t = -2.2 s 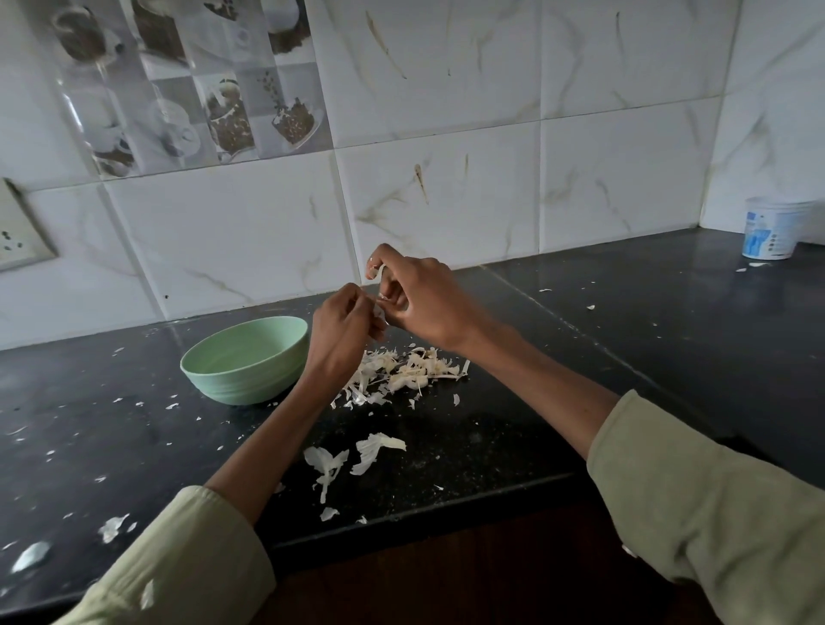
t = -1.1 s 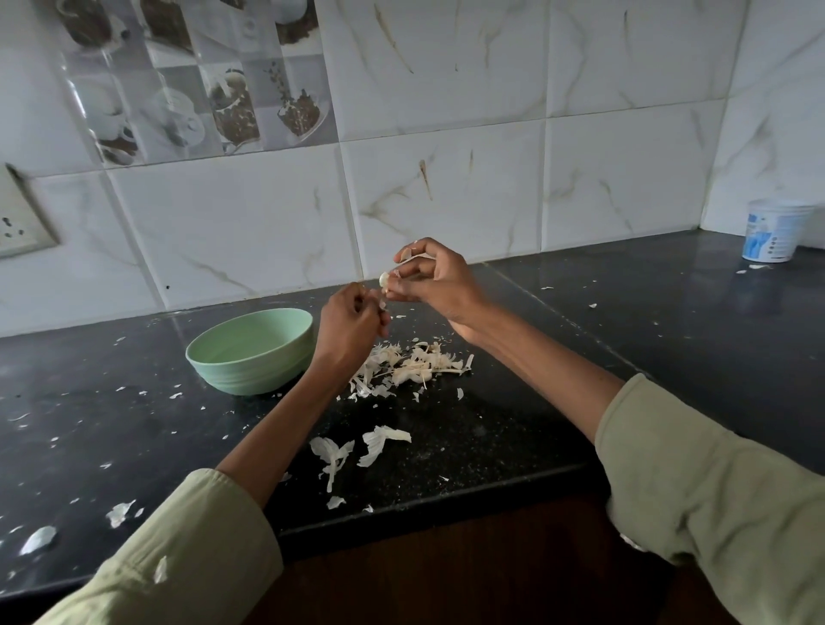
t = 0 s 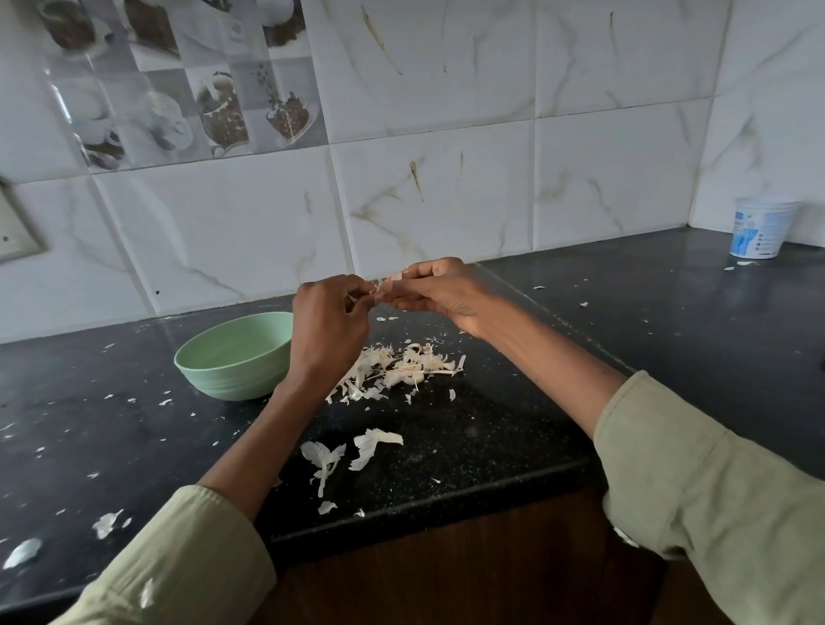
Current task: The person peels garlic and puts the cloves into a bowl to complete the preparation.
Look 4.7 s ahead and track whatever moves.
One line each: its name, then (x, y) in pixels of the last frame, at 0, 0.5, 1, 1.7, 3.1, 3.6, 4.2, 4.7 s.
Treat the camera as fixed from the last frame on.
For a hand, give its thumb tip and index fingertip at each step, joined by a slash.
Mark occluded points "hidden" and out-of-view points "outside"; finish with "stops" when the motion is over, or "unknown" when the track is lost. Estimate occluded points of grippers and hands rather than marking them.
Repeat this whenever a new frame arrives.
left hand: (379, 293)/(379, 297) (381, 294)/(379, 301) (384, 286)/(377, 296) (373, 289)/(383, 312) (386, 301)/(382, 303) (373, 286)/(372, 285) (378, 291)/(371, 289) (381, 289)/(374, 278)

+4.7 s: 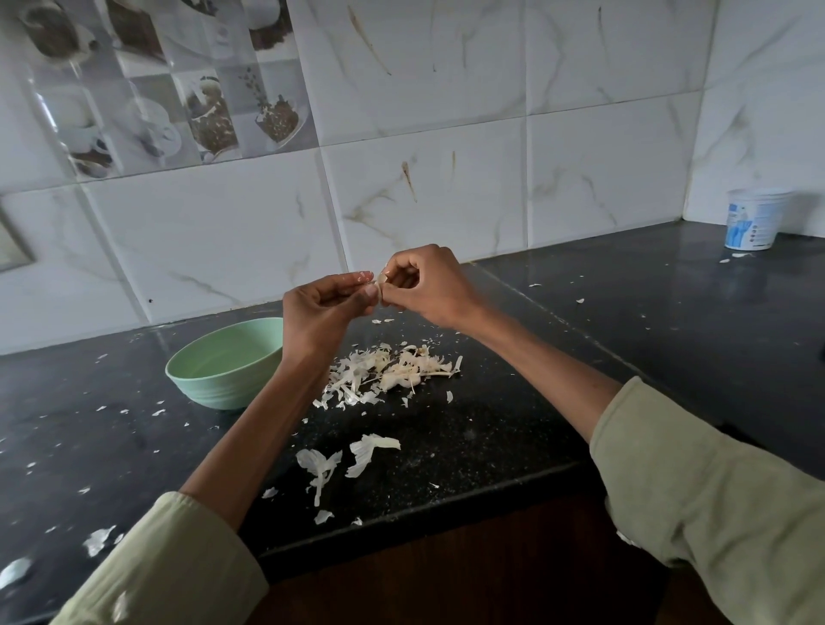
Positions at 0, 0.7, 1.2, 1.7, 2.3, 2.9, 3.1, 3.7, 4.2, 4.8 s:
left hand: (374, 292)/(366, 280) (362, 288)/(355, 279) (368, 292)/(365, 282) (381, 303)/(372, 285) (380, 308)/(370, 290) (372, 300)/(362, 284) (374, 301)/(363, 283) (376, 303)/(360, 286) (377, 302)/(352, 293) (374, 299)/(351, 293)
right hand: (375, 292)/(385, 289) (384, 318)/(393, 323) (387, 290)/(383, 287) (381, 300)/(389, 298) (382, 300)/(391, 303) (386, 303)/(399, 316) (383, 327)/(397, 304) (378, 272)/(395, 312) (382, 277)/(391, 312) (396, 260)/(399, 299)

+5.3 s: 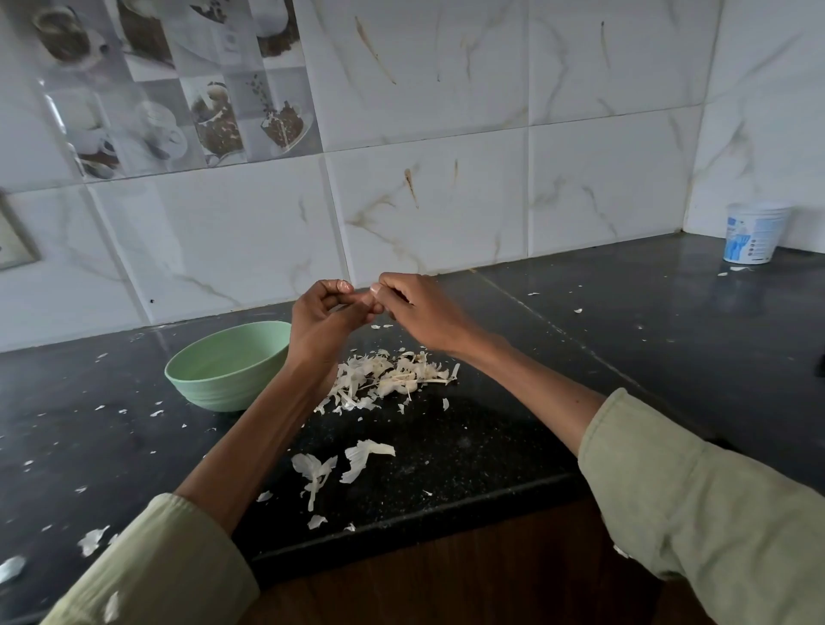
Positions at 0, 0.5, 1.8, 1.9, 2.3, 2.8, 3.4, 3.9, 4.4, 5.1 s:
large papery garlic husks: (339, 463) (339, 463) (339, 463) (339, 463) (339, 463) (339, 463) (339, 463) (327, 476) (367, 333) (378, 352)
left hand: (368, 303)/(354, 291) (369, 301)/(341, 295) (370, 301)/(344, 294) (370, 302)/(346, 294) (372, 302)/(352, 293) (361, 301)/(361, 293) (264, 323)/(276, 330) (295, 289)/(318, 299) (337, 283)/(351, 312) (361, 304)/(371, 341)
right hand: (377, 287)/(389, 313) (374, 285)/(375, 313) (382, 301)/(381, 301) (384, 301)/(382, 301) (384, 295)/(390, 298) (385, 335)/(398, 331) (379, 366)/(380, 362) (291, 520)/(281, 479) (356, 329)/(355, 334) (381, 358)/(383, 350)

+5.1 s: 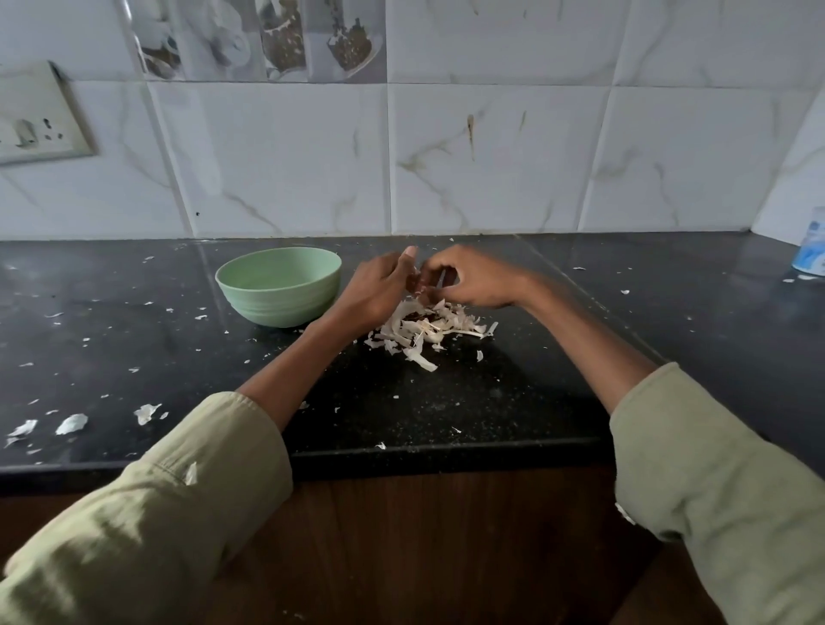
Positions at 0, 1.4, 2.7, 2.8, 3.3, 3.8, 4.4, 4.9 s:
garlic clove: hidden hidden hidden hidden hidden (427, 265) (423, 256) (423, 242)
large papery garlic husks: (418, 296) (421, 284) (432, 290) (426, 304) (418, 337) stops
left hand: (411, 245)/(412, 285) (417, 274)/(410, 269) (431, 279)/(420, 293) (427, 292)/(422, 297) (427, 292)/(427, 286) (418, 271)/(419, 265) (420, 264)/(414, 265) (424, 243)/(410, 245)
right hand: (420, 302)/(423, 295) (446, 300)/(435, 295) (456, 293)/(457, 282) (448, 296)/(457, 287) (460, 291)/(456, 292) (435, 265)/(437, 256) (432, 256)/(437, 251) (434, 249)/(438, 240)

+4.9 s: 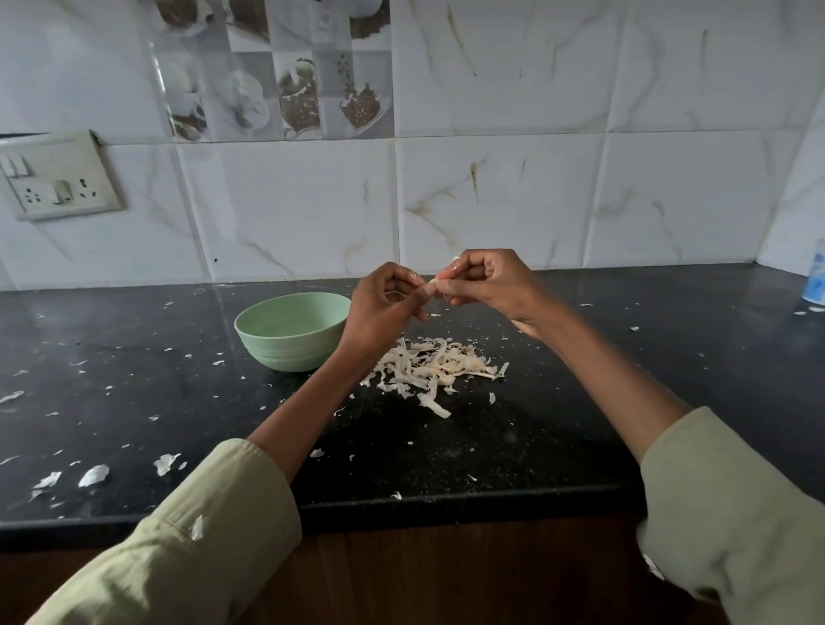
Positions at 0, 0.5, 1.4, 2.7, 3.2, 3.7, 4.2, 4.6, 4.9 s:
left hand: (433, 288)/(419, 289) (428, 291)/(423, 299) (420, 294)/(424, 305) (435, 295)/(428, 299) (426, 285)/(420, 286) (433, 288)/(424, 300) (421, 285)/(423, 294) (422, 283)/(424, 293) (412, 274)/(410, 279)
right hand: (443, 293)/(447, 284) (441, 299)/(436, 291) (434, 293)/(433, 278) (439, 292)/(445, 286) (436, 292)/(441, 289) (434, 303)/(439, 299) (433, 305)/(436, 301) (435, 297)/(443, 295) (434, 276)/(438, 289)

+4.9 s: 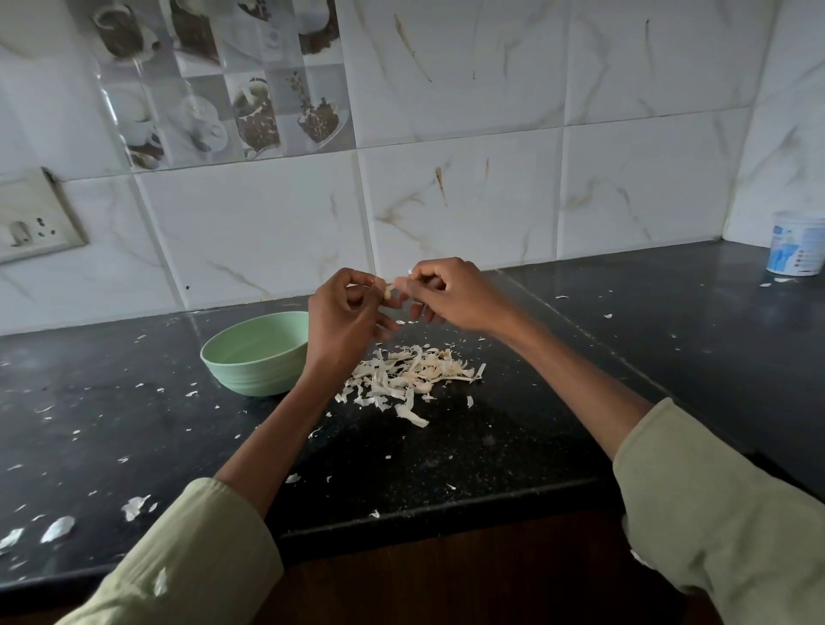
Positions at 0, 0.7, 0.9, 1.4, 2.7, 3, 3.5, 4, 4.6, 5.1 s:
garlic clove: (389, 291) (397, 286) (391, 284) (389, 280) (409, 275) (404, 283) (395, 290) (392, 287) (393, 282) (407, 278)
left hand: (379, 285)/(378, 289) (398, 283)/(395, 302) (376, 294)/(385, 302) (382, 278)/(387, 297) (414, 312)/(414, 319) (396, 279)/(392, 287) (390, 287)/(392, 292) (388, 287)/(388, 293) (384, 285)/(393, 294) (385, 292)/(398, 304)
right hand: (401, 285)/(408, 297) (404, 290)/(408, 285) (399, 289)/(401, 285) (401, 283)/(399, 274) (415, 284)/(412, 269) (413, 295)/(412, 277) (399, 298)/(405, 285) (397, 293)/(399, 281) (402, 291)/(396, 278) (414, 287)/(407, 278)

